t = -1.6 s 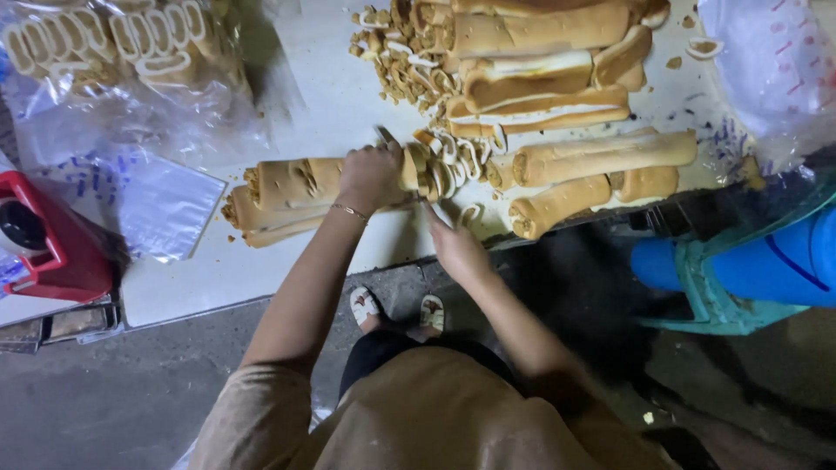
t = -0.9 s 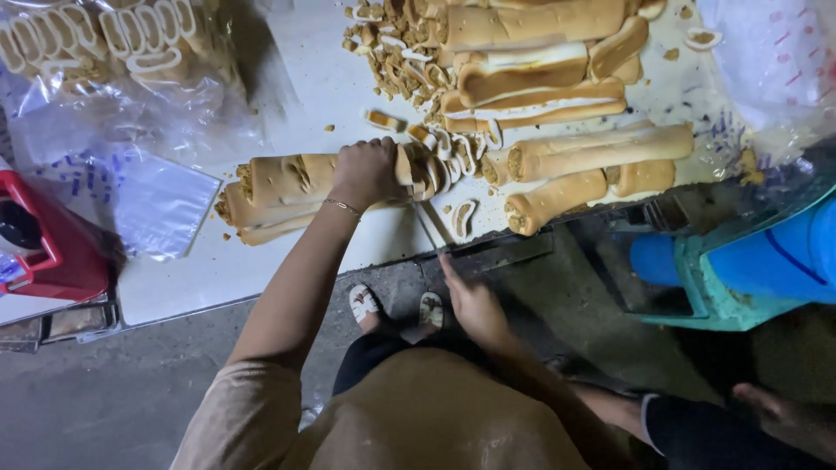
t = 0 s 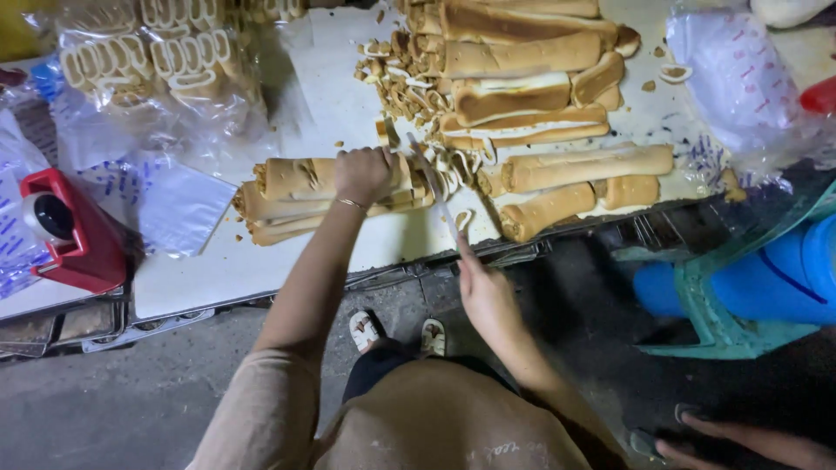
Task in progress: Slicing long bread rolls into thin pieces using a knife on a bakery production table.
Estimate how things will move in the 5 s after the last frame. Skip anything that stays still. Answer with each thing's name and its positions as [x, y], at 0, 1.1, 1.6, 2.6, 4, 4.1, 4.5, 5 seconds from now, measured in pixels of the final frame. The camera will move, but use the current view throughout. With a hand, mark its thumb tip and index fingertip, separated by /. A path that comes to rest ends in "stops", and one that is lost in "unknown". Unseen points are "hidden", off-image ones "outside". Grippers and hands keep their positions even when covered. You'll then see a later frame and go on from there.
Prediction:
long knife with green handle: [443, 205] [404, 190] [401, 195] [399, 214] [397, 204] [393, 201] stops
left hand: [389, 152]/[382, 168] [384, 153]/[378, 158] [400, 160]/[375, 157] [407, 153]/[378, 168] [372, 155]/[369, 170] [371, 157]/[369, 169] [371, 155]/[366, 160] [391, 158]/[366, 155]
right hand: [460, 270]/[456, 237] [424, 226]/[419, 215] [415, 223]/[405, 206] [413, 243]/[404, 218] [417, 273]/[412, 237] [412, 271]/[407, 236] [412, 248]/[402, 225] [402, 225]/[395, 214]

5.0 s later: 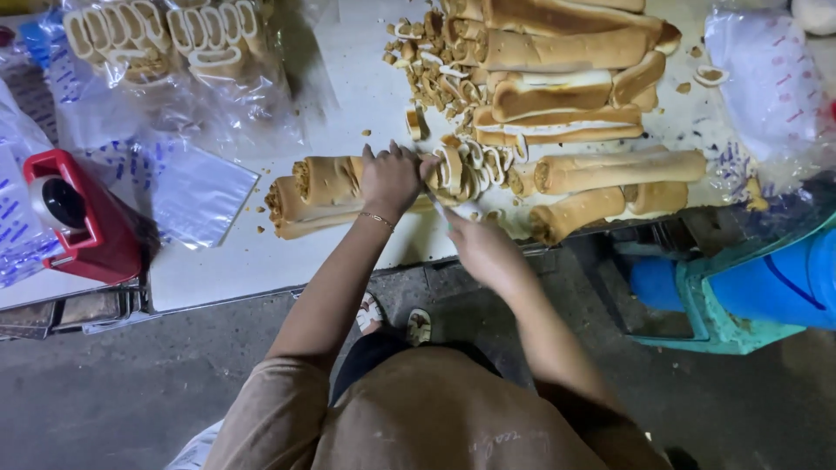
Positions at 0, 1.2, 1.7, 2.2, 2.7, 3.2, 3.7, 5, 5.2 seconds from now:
long knife with green handle: [438, 206] [432, 221] [428, 220] [422, 204] [460, 226] [403, 160] [423, 199] [435, 222] [429, 217]
left hand: [432, 160]/[402, 152] [427, 164]/[405, 162] [432, 163]/[403, 165] [443, 162]/[404, 168] [408, 153]/[391, 168] [400, 155]/[395, 169] [423, 157]/[392, 163] [389, 216]/[415, 148] [400, 207]/[413, 145]
right hand: [452, 236]/[442, 222] [446, 256]/[436, 228] [438, 254]/[430, 228] [433, 250]/[424, 223] [483, 310]/[480, 273] [421, 208]/[410, 185] [443, 229]/[436, 215] [448, 260]/[440, 233] [444, 257]/[436, 227]

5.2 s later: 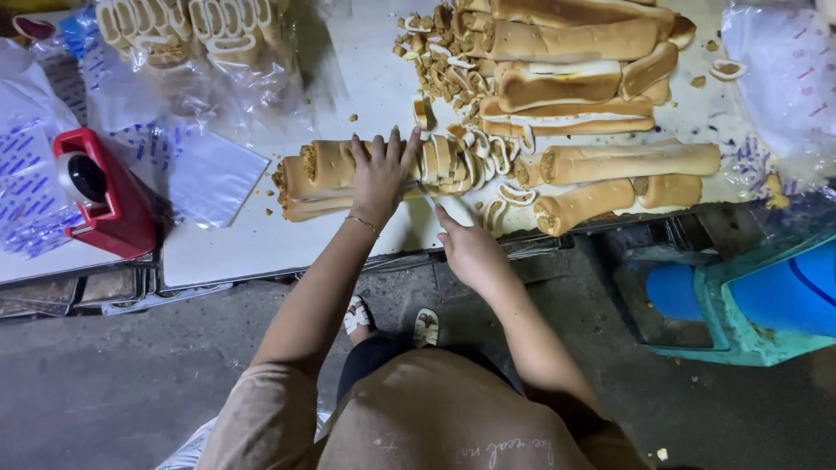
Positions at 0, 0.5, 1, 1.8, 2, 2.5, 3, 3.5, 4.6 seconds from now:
long knife with green handle: [427, 197] [430, 214] [424, 215] [430, 229] [452, 269] [414, 191] [413, 187] [415, 195] [416, 200]
left hand: [403, 195]/[416, 131] [400, 188]/[431, 139] [399, 168]/[433, 140] [401, 166]/[436, 139] [408, 197]/[417, 129] [392, 203]/[390, 140] [399, 201]/[391, 134] [392, 149]/[386, 158] [404, 143]/[385, 145]
right hand: [440, 237]/[435, 209] [450, 271]/[444, 243] [441, 263]/[435, 233] [449, 294]/[443, 261] [489, 337]/[484, 300] [432, 268]/[432, 229] [430, 264]/[433, 224] [435, 273]/[440, 230] [427, 239]/[428, 216]

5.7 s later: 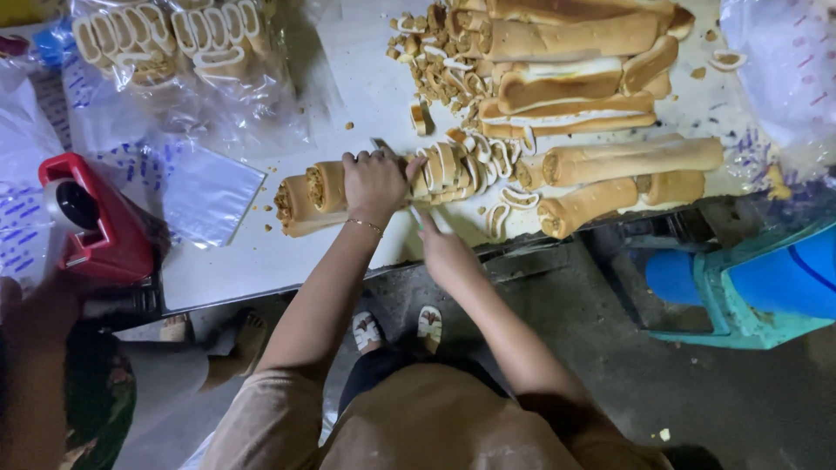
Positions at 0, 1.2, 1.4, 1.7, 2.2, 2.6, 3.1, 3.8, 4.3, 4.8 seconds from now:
long knife with green handle: [410, 204] [420, 230] [404, 195] [447, 264] [413, 212] [387, 169] [411, 211] [393, 195] [405, 218] [404, 222]
left hand: [422, 158]/[385, 156] [423, 155]/[390, 163] [423, 156]/[389, 164] [419, 151]/[391, 161] [386, 161]/[376, 169] [382, 161]/[375, 168] [402, 160]/[372, 157] [401, 159]/[372, 163] [392, 158]/[371, 160] [401, 159]/[373, 166]
right hand: [424, 244]/[422, 221] [434, 275]/[434, 254] [413, 242]/[410, 212] [483, 336]/[477, 306] [433, 282]/[437, 261] [407, 219]/[406, 208] [430, 248]/[426, 236] [403, 227]/[403, 213] [415, 251]/[414, 238] [410, 258]/[409, 241]

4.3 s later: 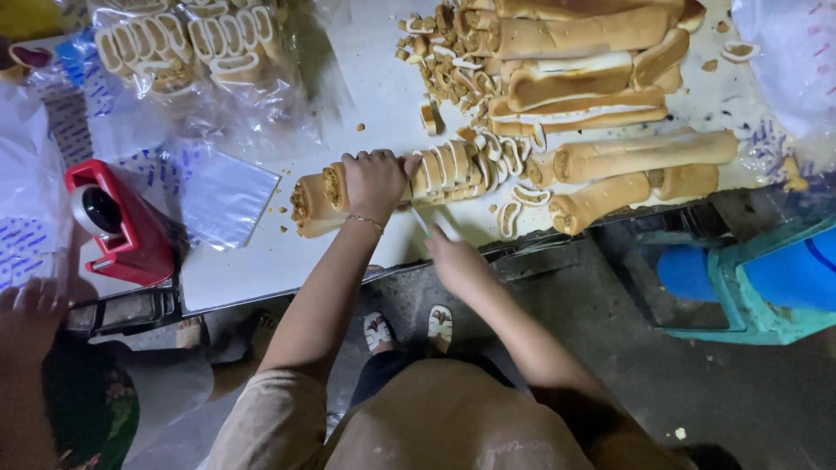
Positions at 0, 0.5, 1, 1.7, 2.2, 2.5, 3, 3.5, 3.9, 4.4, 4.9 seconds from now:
long knife with green handle: [419, 219] [417, 223] [409, 220] [445, 278] [415, 214] [378, 154] [388, 173] [398, 201] [398, 204] [409, 224] [409, 234]
left hand: [405, 160]/[384, 163] [414, 161]/[386, 168] [416, 160]/[386, 166] [420, 155]/[388, 166] [384, 157]/[376, 167] [384, 159]/[377, 170] [401, 159]/[376, 169] stops
right hand: [429, 252]/[427, 239] [424, 259]/[423, 242] [418, 255]/[419, 239] [476, 337]/[475, 316] [439, 286]/[441, 264] [400, 211]/[400, 197] [406, 209]/[405, 200] [415, 224]/[411, 218] [410, 231]/[405, 219] [421, 256]/[419, 244] [424, 275]/[423, 254]

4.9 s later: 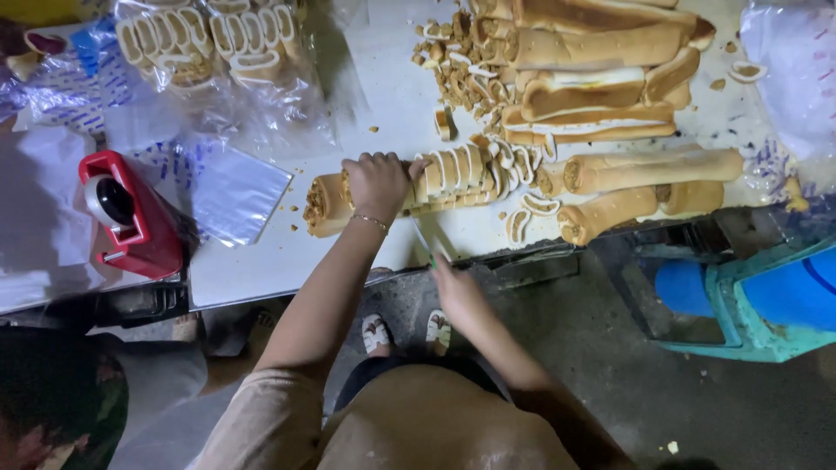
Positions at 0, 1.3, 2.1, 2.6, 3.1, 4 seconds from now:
long knife with green handle: [421, 238] [448, 248] [419, 223] [413, 213] [404, 211] [398, 205]
left hand: [410, 165]/[388, 174] [393, 158]/[381, 167] [382, 167]/[379, 172] [394, 162]/[380, 171] [402, 161]/[379, 170] [402, 161]/[379, 172]
right hand: [435, 279]/[433, 258] [474, 327]/[473, 302] [433, 266]/[432, 253] [425, 242]/[423, 235] [415, 237]/[413, 232] [409, 238]/[407, 229]

